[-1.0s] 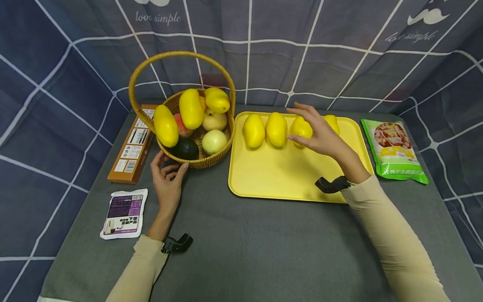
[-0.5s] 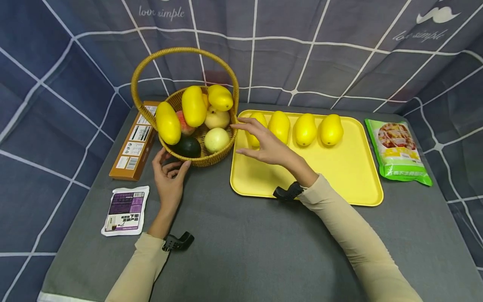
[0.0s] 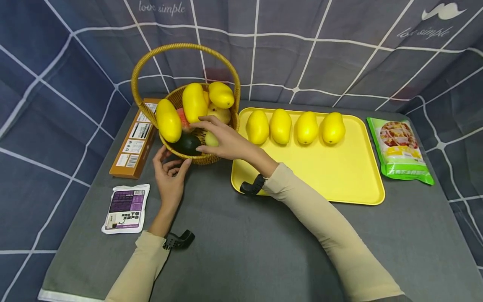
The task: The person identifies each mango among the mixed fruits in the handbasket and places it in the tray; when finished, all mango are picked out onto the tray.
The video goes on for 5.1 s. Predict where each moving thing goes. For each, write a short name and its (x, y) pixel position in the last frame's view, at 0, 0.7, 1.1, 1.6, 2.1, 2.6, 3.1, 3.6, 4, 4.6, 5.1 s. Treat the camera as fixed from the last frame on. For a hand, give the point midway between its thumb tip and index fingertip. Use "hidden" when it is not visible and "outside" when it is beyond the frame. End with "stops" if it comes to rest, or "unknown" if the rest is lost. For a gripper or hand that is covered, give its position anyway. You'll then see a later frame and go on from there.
yellow mango: (168, 121) (168, 121) (168, 120) (170, 121) (177, 125) (184, 121) (197, 122) (218, 129) (231, 135) (245, 145) (254, 160)
right hand: (190, 137) (167, 129) (160, 128) (164, 127) (171, 129) (181, 127) (195, 129) (216, 137) (230, 145) (246, 155) (252, 169)

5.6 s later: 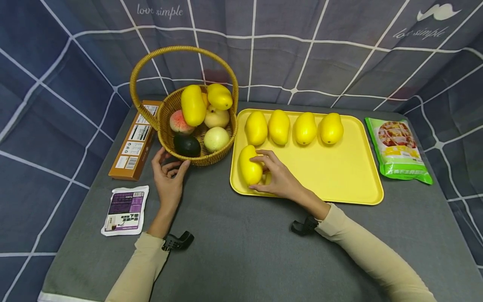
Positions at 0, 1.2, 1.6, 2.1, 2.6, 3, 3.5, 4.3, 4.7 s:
right hand: (248, 175) (249, 174) (249, 169) (225, 139) (207, 115) (207, 109) (208, 109) (213, 109) (215, 110)

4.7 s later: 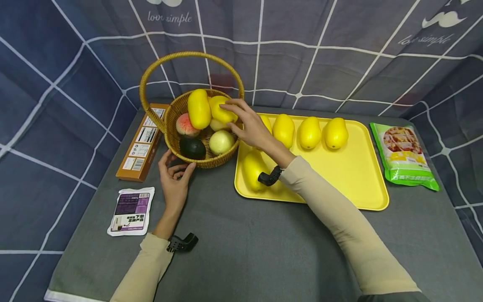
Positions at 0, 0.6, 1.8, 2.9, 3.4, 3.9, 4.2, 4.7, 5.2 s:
yellow mango: (223, 109) (223, 110) (248, 128) (288, 159) (285, 166) stops
right hand: (221, 114) (221, 117) (248, 136) (287, 168) (284, 174) (283, 175) stops

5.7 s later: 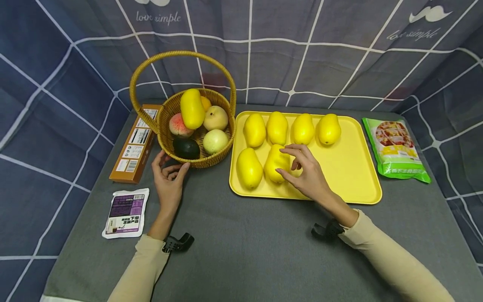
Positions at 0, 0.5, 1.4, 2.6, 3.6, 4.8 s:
yellow mango: (192, 108) (192, 108) (192, 108) (190, 108) (199, 115) (233, 134)
right hand: (278, 162) (250, 142) (204, 117) (183, 115) (193, 120) (229, 143)

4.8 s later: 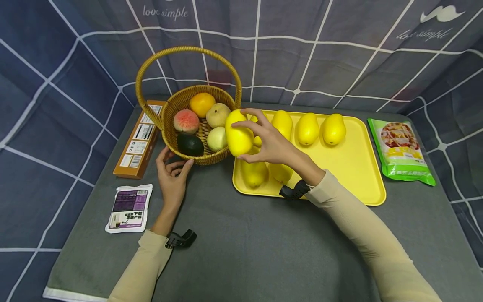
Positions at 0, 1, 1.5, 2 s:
yellow mango: (239, 133) (286, 142) (307, 152) (311, 161)
right hand: (234, 141) (282, 152) (304, 160) (307, 169)

